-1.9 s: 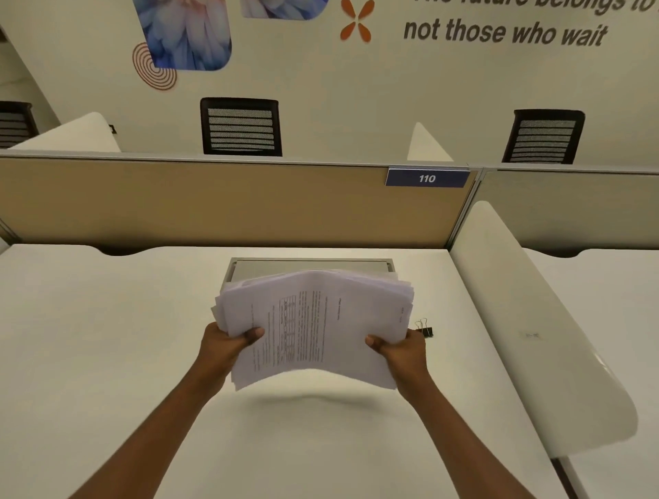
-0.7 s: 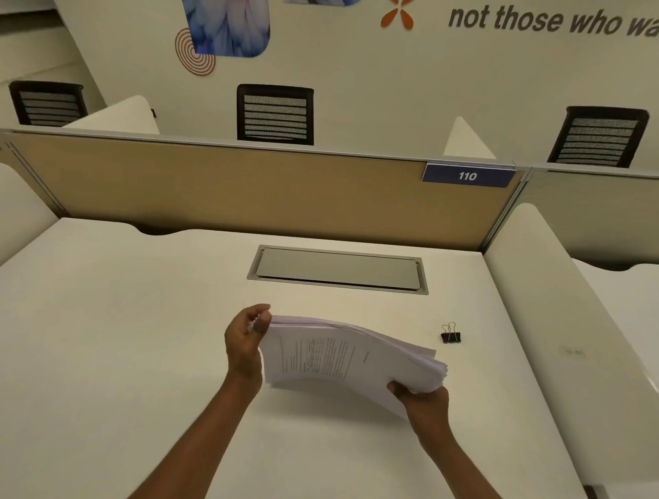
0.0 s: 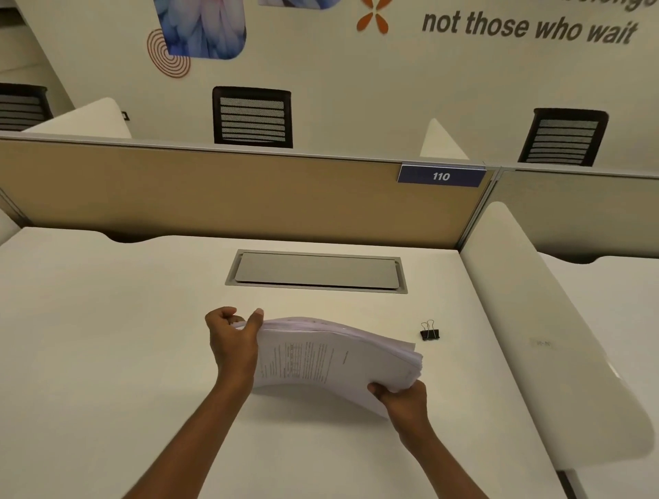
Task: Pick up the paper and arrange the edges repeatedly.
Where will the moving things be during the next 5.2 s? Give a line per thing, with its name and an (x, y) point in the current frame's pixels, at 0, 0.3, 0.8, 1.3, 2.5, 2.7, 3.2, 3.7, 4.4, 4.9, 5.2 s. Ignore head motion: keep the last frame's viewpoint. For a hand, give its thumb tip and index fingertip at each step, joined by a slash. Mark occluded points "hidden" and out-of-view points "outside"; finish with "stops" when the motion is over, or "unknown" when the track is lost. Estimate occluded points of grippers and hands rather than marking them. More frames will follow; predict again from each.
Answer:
stack of printed white paper: (329, 360) (326, 358) (327, 355) (323, 358) (326, 343) (329, 343) (343, 330) (340, 335) (331, 342) stops
left hand: (260, 306)/(236, 310) (269, 351)/(258, 323) (278, 348)/(274, 321) (276, 358)/(270, 336) (287, 312)/(282, 321) (301, 295)/(295, 306) (279, 296)/(291, 273) (320, 320)/(313, 298) (305, 306)/(299, 305) (294, 257)/(284, 275) (288, 259)/(286, 272)
right hand: (368, 388)/(380, 370) (369, 386)/(379, 373) (370, 382)/(377, 372) (365, 390)/(372, 383) (372, 351)/(390, 285) (351, 337)/(350, 302) (374, 329)/(378, 317) (367, 345)/(375, 315) (358, 354)/(366, 336) (359, 357)/(365, 337) (361, 359)/(366, 339)

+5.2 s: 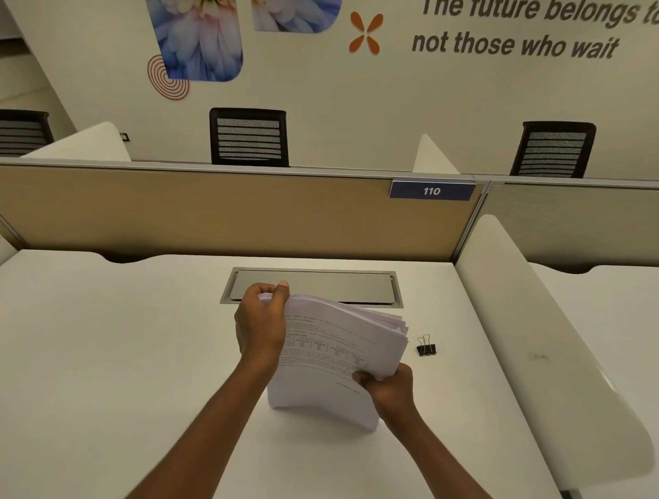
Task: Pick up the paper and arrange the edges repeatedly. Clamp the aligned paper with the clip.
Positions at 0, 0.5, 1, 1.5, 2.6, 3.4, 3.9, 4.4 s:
stack of printed white paper: (327, 360) (327, 360) (329, 353) (327, 357) (334, 353) (333, 350) (337, 341) (337, 342)
left hand: (278, 278)/(277, 291) (306, 348)/(299, 327) (308, 348)/(303, 332) (304, 339)/(302, 321) (313, 320)/(310, 305) (308, 320)/(312, 307) (308, 313)/(310, 304) (307, 314)/(309, 303)
right hand: (355, 377)/(359, 357) (355, 374)/(358, 354) (357, 364)/(360, 349) (355, 366)/(359, 353) (357, 366)/(363, 343) (359, 362)/(363, 344) (414, 329)/(411, 325) (431, 344)/(423, 345)

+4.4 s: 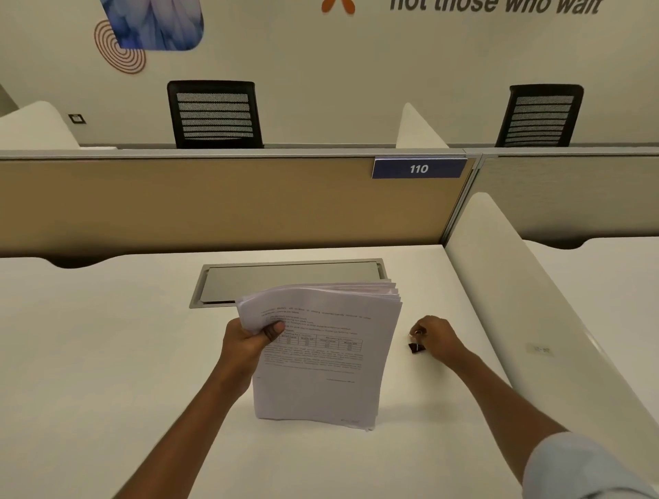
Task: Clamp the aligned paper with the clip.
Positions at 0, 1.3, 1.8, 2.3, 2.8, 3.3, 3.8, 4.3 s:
stack of printed white paper: (319, 356) (295, 415) (278, 422) (280, 419) (281, 419) (274, 421) (268, 415) (294, 411)
black binder clip: (416, 346) (192, 395) (137, 412) (150, 406) (163, 409) (158, 412) (198, 372) (226, 346)
left hand: (282, 324)/(284, 312) (253, 376)/(257, 354) (249, 379)/(249, 363) (250, 374)/(250, 358) (250, 376)/(251, 361) (247, 377)/(244, 366) (237, 383)/(242, 363) (252, 373)/(257, 361)
right hand: (424, 338)/(415, 340) (254, 357)/(251, 308) (253, 337)/(221, 327) (245, 353)/(232, 343) (245, 362)/(233, 347) (227, 367)/(217, 331) (284, 364)/(343, 267) (331, 414)/(339, 382)

